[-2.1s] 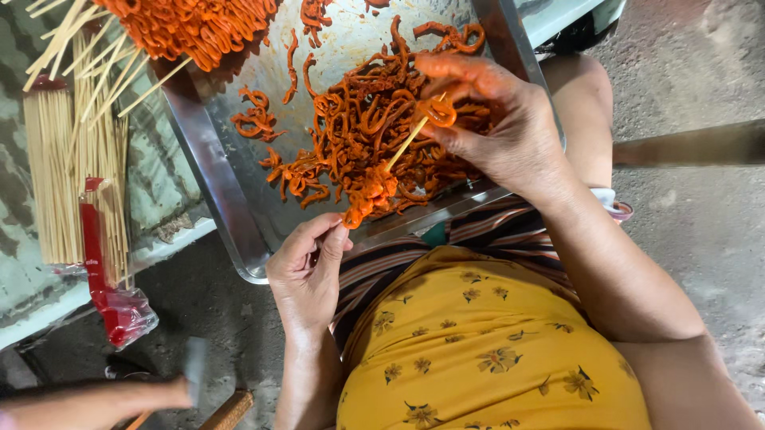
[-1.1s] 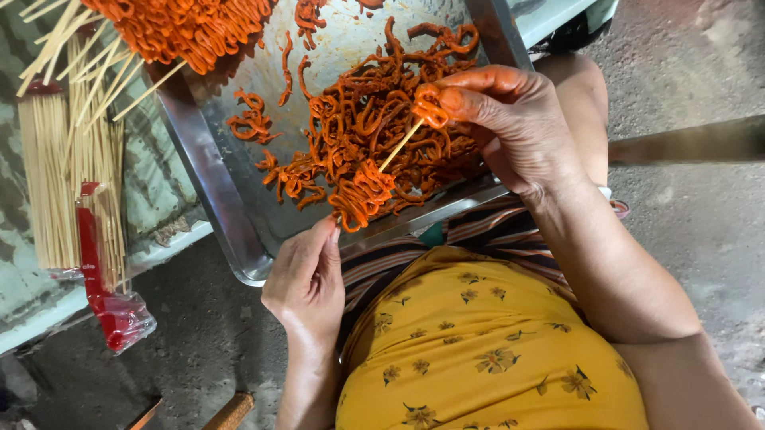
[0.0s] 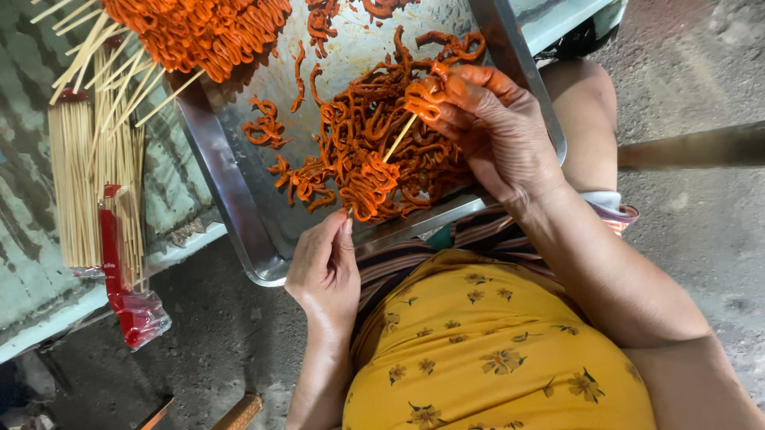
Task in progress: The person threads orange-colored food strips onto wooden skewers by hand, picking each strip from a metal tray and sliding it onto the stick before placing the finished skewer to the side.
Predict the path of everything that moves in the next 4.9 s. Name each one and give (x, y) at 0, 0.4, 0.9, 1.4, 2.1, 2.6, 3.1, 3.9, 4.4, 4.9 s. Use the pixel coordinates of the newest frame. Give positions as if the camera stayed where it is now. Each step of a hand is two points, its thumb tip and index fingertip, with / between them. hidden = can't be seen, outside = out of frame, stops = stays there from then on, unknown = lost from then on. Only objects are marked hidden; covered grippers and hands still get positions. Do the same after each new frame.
wooden skewer with coiled orange strips: (379, 172) (378, 171) (376, 172) (385, 163) (388, 162) (293, 136) (297, 133) (301, 139) (319, 138) (377, 161)
orange food strip: (426, 97) (425, 100) (424, 101) (410, 122) (391, 150) (297, 116) (301, 114) (305, 120) (326, 122) (387, 149)
long orange food strip: hidden hidden hidden hidden hidden hidden hidden (400, 61) (476, 136) (448, 120)
left hand: (347, 223)/(339, 215) (344, 224)/(337, 215) (341, 223)/(333, 214) (347, 223)/(340, 206) (353, 213)/(344, 202) (285, 210)/(276, 198) (283, 210)/(276, 197) (286, 209)/(278, 198) (295, 208)/(285, 197) (333, 212)/(323, 202)
right hand: (466, 87)/(461, 72) (458, 95)/(453, 73) (456, 100)/(451, 84) (435, 113)/(434, 101) (388, 151)/(383, 115) (432, 106)/(427, 72) outside (441, 58)/(415, 48) (489, 132)/(484, 107) (446, 98)/(441, 81)

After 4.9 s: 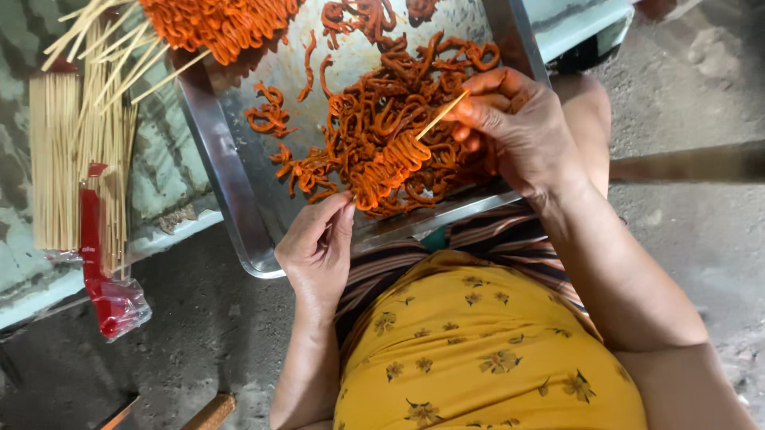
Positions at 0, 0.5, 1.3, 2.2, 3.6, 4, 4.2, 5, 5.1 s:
wooden skewer with coiled orange strips: (398, 159) (402, 158) (401, 161) (381, 157) (388, 156) (390, 159) (388, 160) (392, 159) (398, 158)
long orange food strip: (471, 124) (479, 121) (479, 133) (460, 96) (448, 101) (447, 109) stops
left hand: (351, 207)/(341, 196) (352, 206)/(344, 195) (350, 214)/(349, 202) (338, 210)/(327, 202) (343, 210)/(334, 203) (342, 211)/(335, 205) (341, 211)/(335, 204) (346, 216)/(338, 208) (348, 218)/(340, 210)
right hand: (472, 103)/(467, 86) (480, 89)/(462, 81) (463, 104)/(457, 95) (497, 101)/(506, 83) (473, 73)/(454, 72) (463, 81)/(448, 75) (466, 93)/(450, 88) (488, 81)/(463, 85) (483, 81)/(459, 83)

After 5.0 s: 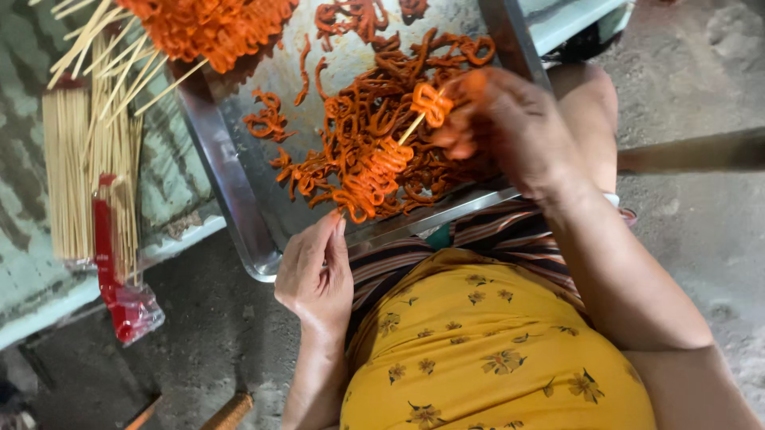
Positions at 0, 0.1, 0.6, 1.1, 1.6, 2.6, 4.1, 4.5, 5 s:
right hand: (479, 80)/(455, 83) (474, 79)/(451, 82) (463, 93)/(454, 77) (460, 102)/(456, 83) (452, 109)/(447, 96) (464, 90)/(455, 81) (466, 103)/(455, 97) (461, 99)/(456, 85) (450, 113)/(450, 93)

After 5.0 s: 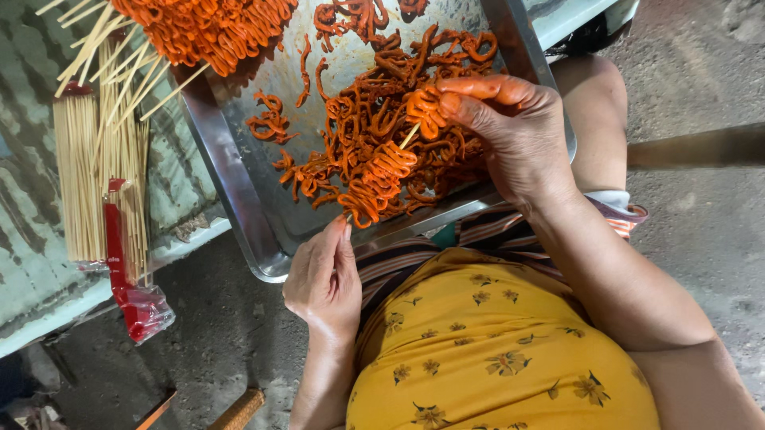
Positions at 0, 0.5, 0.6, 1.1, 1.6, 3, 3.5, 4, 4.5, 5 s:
wooden skewer with coiled orange strips: (390, 164) (392, 161) (394, 159) (390, 154) (398, 155) stops
long orange food strip: (426, 111) (425, 110) (426, 111) (407, 128) (417, 125) (419, 124) (424, 127) (442, 117) stops
left hand: (345, 226)/(337, 220) (349, 223)/(341, 217) (349, 223)/(341, 216) (353, 217)/(343, 212) (357, 217)/(349, 210) (356, 215)/(349, 207) (359, 217)/(352, 209) (357, 220)/(351, 212) stops
right hand: (454, 108)/(454, 88) (452, 94)/(437, 82) (451, 98)/(439, 85) (433, 113)/(414, 92) (407, 127)/(399, 96) (417, 136)/(412, 91) (420, 113)/(422, 71) (459, 50)/(449, 27) (464, 74)/(460, 53) (483, 82)/(472, 66)

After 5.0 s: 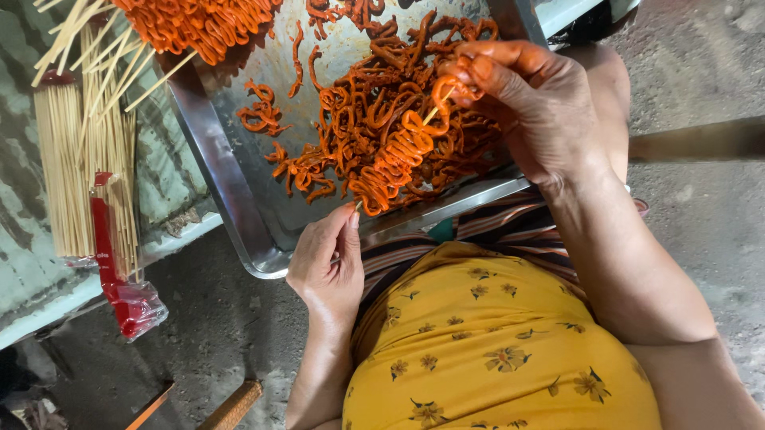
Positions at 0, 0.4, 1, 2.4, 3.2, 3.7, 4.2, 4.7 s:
wooden skewer with coiled orange strips: (402, 149) (401, 149) (400, 151) (288, 127) (304, 118) stops
long orange food strip: (439, 106) (442, 104) (436, 112) (297, 88) (313, 88) stops
orange food strip: hidden hidden hidden hidden hidden hidden (417, 42) (424, 70)
left hand: (354, 214)/(347, 206) (352, 213)/(346, 206) (353, 211)/(346, 203) (270, 205)/(265, 199) (277, 197)/(271, 192) stops
right hand: (486, 70)/(475, 53) (459, 60)/(452, 40) (459, 82)/(455, 69) (466, 111)/(466, 90) (455, 128)/(453, 108) (457, 138)/(455, 113) (428, 31)/(416, 19) (446, 58)/(438, 42)

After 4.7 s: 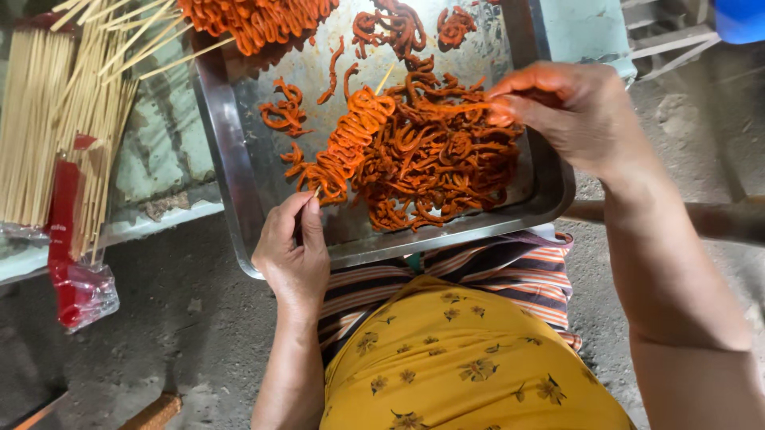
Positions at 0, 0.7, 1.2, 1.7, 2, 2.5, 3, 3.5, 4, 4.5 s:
wooden skewer with coiled orange strips: (351, 135) (356, 140) (358, 154) (370, 158) (377, 163) (390, 168) (395, 169) (403, 163) stops
long orange food strip: (369, 109) (373, 111) (377, 131) (392, 134) (399, 142) hidden hidden hidden hidden hidden
orange food strip: (476, 110) (504, 124) (442, 153) (454, 154) (442, 152) (454, 133) (460, 124) (453, 115) stops
left hand: (314, 200)/(307, 193) (315, 203)/(310, 198) (321, 213)/(315, 207) (327, 214)/(320, 206) (334, 217)/(326, 208) (341, 218)/(334, 209) stops
right hand: (499, 103)/(491, 90) (520, 122)/(521, 106) (450, 154)/(439, 141) (462, 144)/(446, 133) (456, 147)/(445, 136) (456, 134)/(448, 124) (464, 123)/(456, 113) (469, 106)/(461, 101) (473, 105)/(466, 98) (463, 113)/(464, 105)

